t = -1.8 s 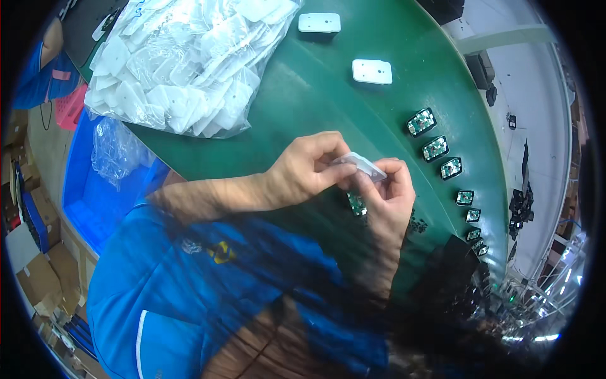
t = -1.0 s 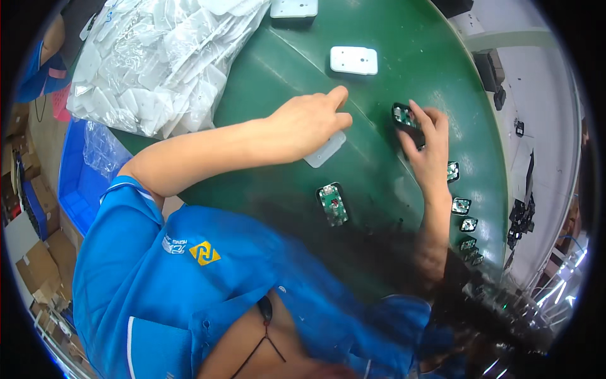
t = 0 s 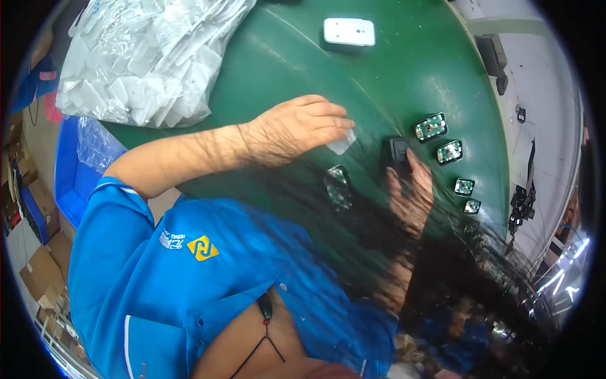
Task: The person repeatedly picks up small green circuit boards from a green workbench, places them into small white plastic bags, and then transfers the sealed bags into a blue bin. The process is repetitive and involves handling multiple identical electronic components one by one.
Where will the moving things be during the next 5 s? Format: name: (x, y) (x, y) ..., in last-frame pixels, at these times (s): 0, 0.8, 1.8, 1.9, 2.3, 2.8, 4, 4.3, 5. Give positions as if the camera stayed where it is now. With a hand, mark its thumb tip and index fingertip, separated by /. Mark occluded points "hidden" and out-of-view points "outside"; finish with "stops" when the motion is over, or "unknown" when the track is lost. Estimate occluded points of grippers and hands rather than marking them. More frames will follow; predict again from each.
black housing with green circuit board: (398, 157) (329, 129) (325, 134) (325, 134) (325, 136) (344, 131) (328, 129) (329, 134) (322, 133)
left hand: (313, 135)/(344, 129) (292, 125)/(329, 118) (308, 124)/(331, 110) (310, 125)/(333, 109) (312, 132)/(332, 112) (324, 126)/(344, 102) (296, 117)/(332, 116) (310, 135)/(336, 112) (294, 113)/(330, 110)
right hand: (390, 168)/(408, 149) (340, 155)/(340, 125) (343, 141)/(342, 117) (343, 140)/(342, 116) (342, 140)/(342, 118) (358, 125)/(358, 104) (343, 147)/(345, 123) (347, 140)/(350, 119) (339, 138)/(341, 120)

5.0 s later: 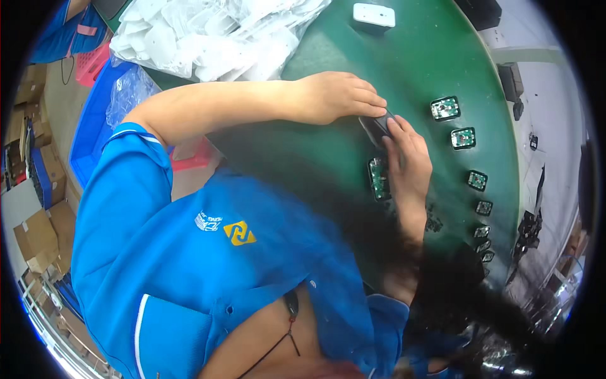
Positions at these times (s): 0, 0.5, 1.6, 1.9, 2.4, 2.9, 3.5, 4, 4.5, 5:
white translucent plastic cover: hidden hidden (457, 55) (442, 44) (417, 16) stops
white translucent plastic cover: hidden hidden hidden hidden hidden hidden hidden (362, 139) (376, 146) (372, 157)
black housing with green circuit board: (378, 127) (377, 124) (452, 61) (437, 50) (413, 24) stops
left hand: (351, 109)/(382, 111) (349, 118)/(378, 116) (434, 48)/(422, 49) (419, 35)/(406, 40) (431, 21)/(414, 3) (224, 32)/(218, 23) (243, 75)/(262, 65) (346, 135)/(355, 127) (359, 152)/(362, 148) (363, 158)/(361, 155)
right hand: (387, 137)/(392, 121) (382, 144)/(386, 128) (469, 135)/(469, 128) (412, 185)/(426, 176) (407, 180)/(410, 178) (419, 179)/(422, 177) (409, 155)/(412, 152) (364, 150)/(373, 149) (366, 155)/(375, 161) (368, 164)/(382, 158)

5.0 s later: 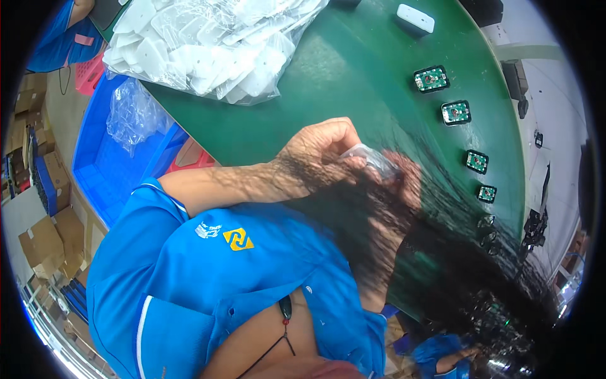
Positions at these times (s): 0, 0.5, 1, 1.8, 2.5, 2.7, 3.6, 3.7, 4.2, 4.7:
white translucent plastic cover: (370, 161) (365, 142) (358, 122) (360, 110) (360, 110) (364, 107) hidden hidden hidden hidden
black housing with green circuit board: (431, 79) (431, 79) (426, 76) (388, 174) (422, 151) (423, 161) (365, 102) (363, 104) (397, 93) (390, 68)
left hand: (360, 162)/(359, 159) (355, 119)/(366, 112) (372, 99)/(376, 90) (365, 178)/(388, 146) (371, 145)/(380, 90) (349, 139)/(359, 91) (332, 108)/(369, 102) (333, 112)/(369, 106) (377, 91)/(385, 74) (376, 25)/(362, 33)
right hand: (367, 167)/(382, 161) (384, 144)/(399, 130) (419, 86)/(429, 66) (389, 175)/(400, 173) (411, 156)/(426, 135) (411, 161)/(425, 138) (374, 134)/(379, 107) (373, 135)/(375, 110) (413, 105)/(418, 87) (413, 226)/(428, 218)

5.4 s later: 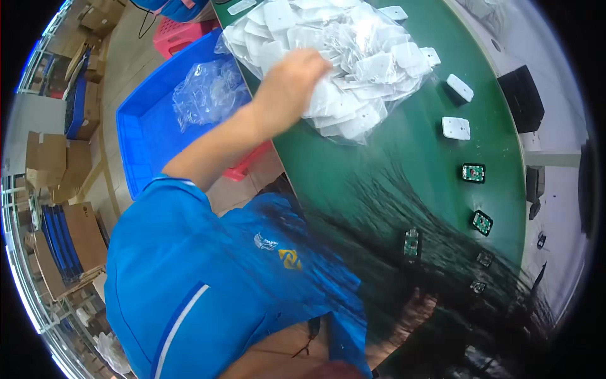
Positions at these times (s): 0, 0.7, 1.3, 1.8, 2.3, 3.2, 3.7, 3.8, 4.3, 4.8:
white translucent plastic cover: hidden hidden (401, 226) (402, 225) (411, 219) (415, 225) (411, 225) (409, 228) (415, 206) (409, 178)
black housing with green circuit board: (473, 172) (473, 172) (473, 172) (473, 172) (473, 172) (473, 172) (473, 172) (473, 172) (473, 172) (464, 139)
left hand: (324, 81)/(330, 75) (341, 121)/(353, 94) (402, 218)/(408, 217) (393, 219)/(417, 222) (392, 219)/(420, 220) (399, 227)/(409, 222) (395, 224)/(395, 220) (398, 228)/(396, 225) (409, 186)/(413, 187) (420, 159)/(426, 149)
right hand: (420, 288)/(424, 288) (442, 279)/(444, 277) (410, 231)/(416, 230) (410, 227)/(417, 229) (405, 233)/(410, 233) (401, 229)/(404, 237) (404, 235)/(420, 235) (400, 234)/(414, 232) (424, 214)/(435, 210) (460, 153)/(469, 140)

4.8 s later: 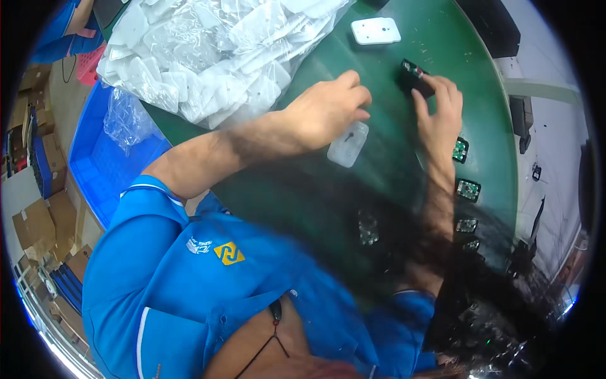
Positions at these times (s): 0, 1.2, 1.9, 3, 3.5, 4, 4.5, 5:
white translucent plastic cover: (347, 144) (346, 150) (351, 142) hidden hidden (409, 81) (399, 55) (383, 50)
black housing with green circuit board: (417, 78) (348, 280) (423, 199) (350, 144) (350, 153) (360, 125) (371, 96) (380, 69)
left hand: (360, 114)/(365, 100) (341, 235)/(382, 194) (354, 167)/(360, 116) (332, 138)/(369, 128) (330, 151)/(367, 137) (400, 79)/(390, 75) (393, 58)/(378, 43) (209, 57)/(211, 42)
right hand: (417, 93)/(427, 77) (372, 225)/(379, 224) (409, 190)/(430, 172) (371, 162)/(379, 134) (361, 165)/(373, 137) (460, 174)/(462, 161) (388, 254)/(397, 251) (410, 247)/(413, 244)

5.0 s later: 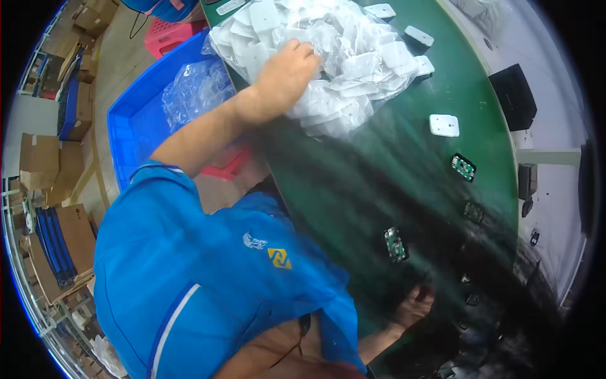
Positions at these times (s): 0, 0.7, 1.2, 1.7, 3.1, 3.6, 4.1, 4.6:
white translucent plastic cover: hidden hidden hidden (385, 213) (412, 224) (405, 228) (403, 220) (405, 205)
left hand: (315, 76)/(321, 65) (348, 87)/(343, 70) (294, 68)/(307, 58) (378, 216)/(392, 206) (395, 227)/(406, 222) (391, 225)/(394, 222) (392, 219)/(391, 219) (397, 187)/(402, 183)
right hand: (420, 283)/(422, 283) (429, 273)/(439, 266) (435, 256)/(447, 248) (394, 228)/(418, 216) (397, 233)/(405, 234) (395, 232)/(412, 229) (401, 227)/(407, 228) (411, 211)/(416, 207)

